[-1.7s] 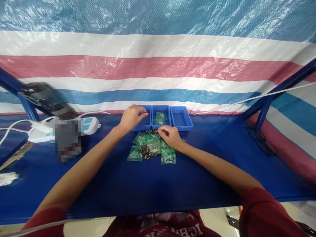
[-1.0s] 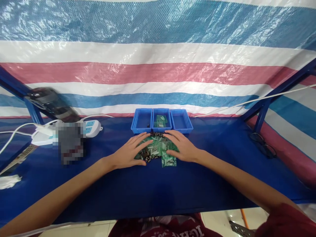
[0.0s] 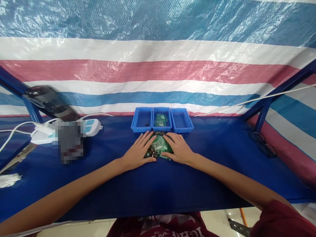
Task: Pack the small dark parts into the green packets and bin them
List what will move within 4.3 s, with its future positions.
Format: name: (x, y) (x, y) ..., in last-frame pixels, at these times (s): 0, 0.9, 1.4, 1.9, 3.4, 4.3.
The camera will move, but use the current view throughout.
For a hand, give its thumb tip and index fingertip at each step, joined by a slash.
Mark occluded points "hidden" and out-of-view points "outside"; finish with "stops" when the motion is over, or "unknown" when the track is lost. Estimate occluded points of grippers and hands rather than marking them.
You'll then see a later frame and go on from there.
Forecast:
green packet: (166, 151) (159, 129) (158, 129) (160, 130) (160, 127) (159, 129)
right hand: (162, 154)/(162, 137) (164, 130)/(162, 131) (163, 131)/(163, 133) (162, 133)/(162, 133) (164, 130)/(162, 132) (161, 129)/(165, 135)

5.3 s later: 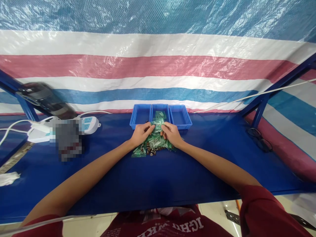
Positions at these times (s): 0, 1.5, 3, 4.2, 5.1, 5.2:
right hand: (161, 126)/(164, 132) (161, 126)/(165, 132) (161, 126)/(165, 132) (161, 126)/(165, 133) (163, 126)/(163, 118) (163, 126)/(162, 121)

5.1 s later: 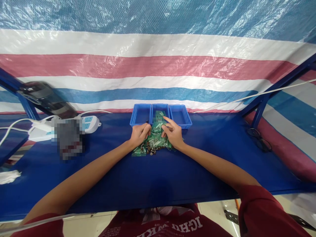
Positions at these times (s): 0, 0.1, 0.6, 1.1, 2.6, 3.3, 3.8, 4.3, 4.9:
green packet: (157, 126) (158, 126) (157, 128) (157, 126) (156, 129) (160, 114) stops
green packet: hidden hidden hidden hidden hidden (173, 144) (172, 141) (170, 139) (159, 128)
left hand: (150, 126)/(151, 131) (153, 128)/(151, 134) (154, 128)/(149, 136) (156, 131)/(152, 131) (153, 130)/(149, 137) (150, 128)/(149, 136) stops
right hand: (163, 126)/(163, 117) (163, 126)/(161, 121) (160, 128)/(162, 132) (162, 126)/(162, 128) (162, 129)/(161, 129) (167, 133)/(171, 135) (178, 149)/(177, 139) (177, 136)/(177, 138) (167, 126)/(166, 132)

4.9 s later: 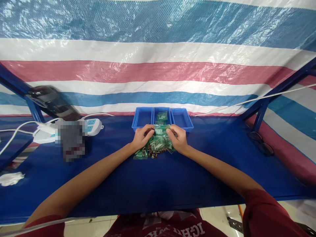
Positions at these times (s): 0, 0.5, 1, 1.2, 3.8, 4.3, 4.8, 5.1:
left hand: (153, 131)/(155, 130) (157, 134)/(154, 137) (156, 133)/(150, 140) (155, 132)/(151, 139) (154, 131)/(151, 138) (154, 132)/(152, 138) (154, 132)/(152, 137) (152, 131)/(153, 131)
right hand: (168, 129)/(168, 134) (163, 133)/(164, 136) stops

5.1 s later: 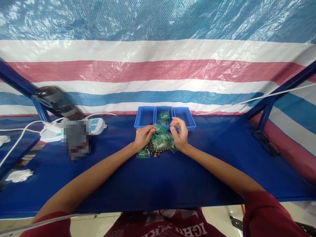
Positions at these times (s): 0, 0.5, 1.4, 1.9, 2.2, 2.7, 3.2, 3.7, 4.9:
right hand: (173, 127)/(173, 119) (166, 131)/(168, 136) (164, 131)/(166, 133) stops

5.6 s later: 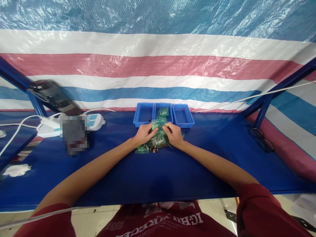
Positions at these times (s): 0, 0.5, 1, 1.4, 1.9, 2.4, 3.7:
left hand: (158, 129)/(156, 130) (157, 129)/(156, 130) (157, 129)/(157, 129) (156, 127)/(154, 131) (155, 127)/(150, 134) (153, 127)/(149, 135) (157, 128)/(157, 129)

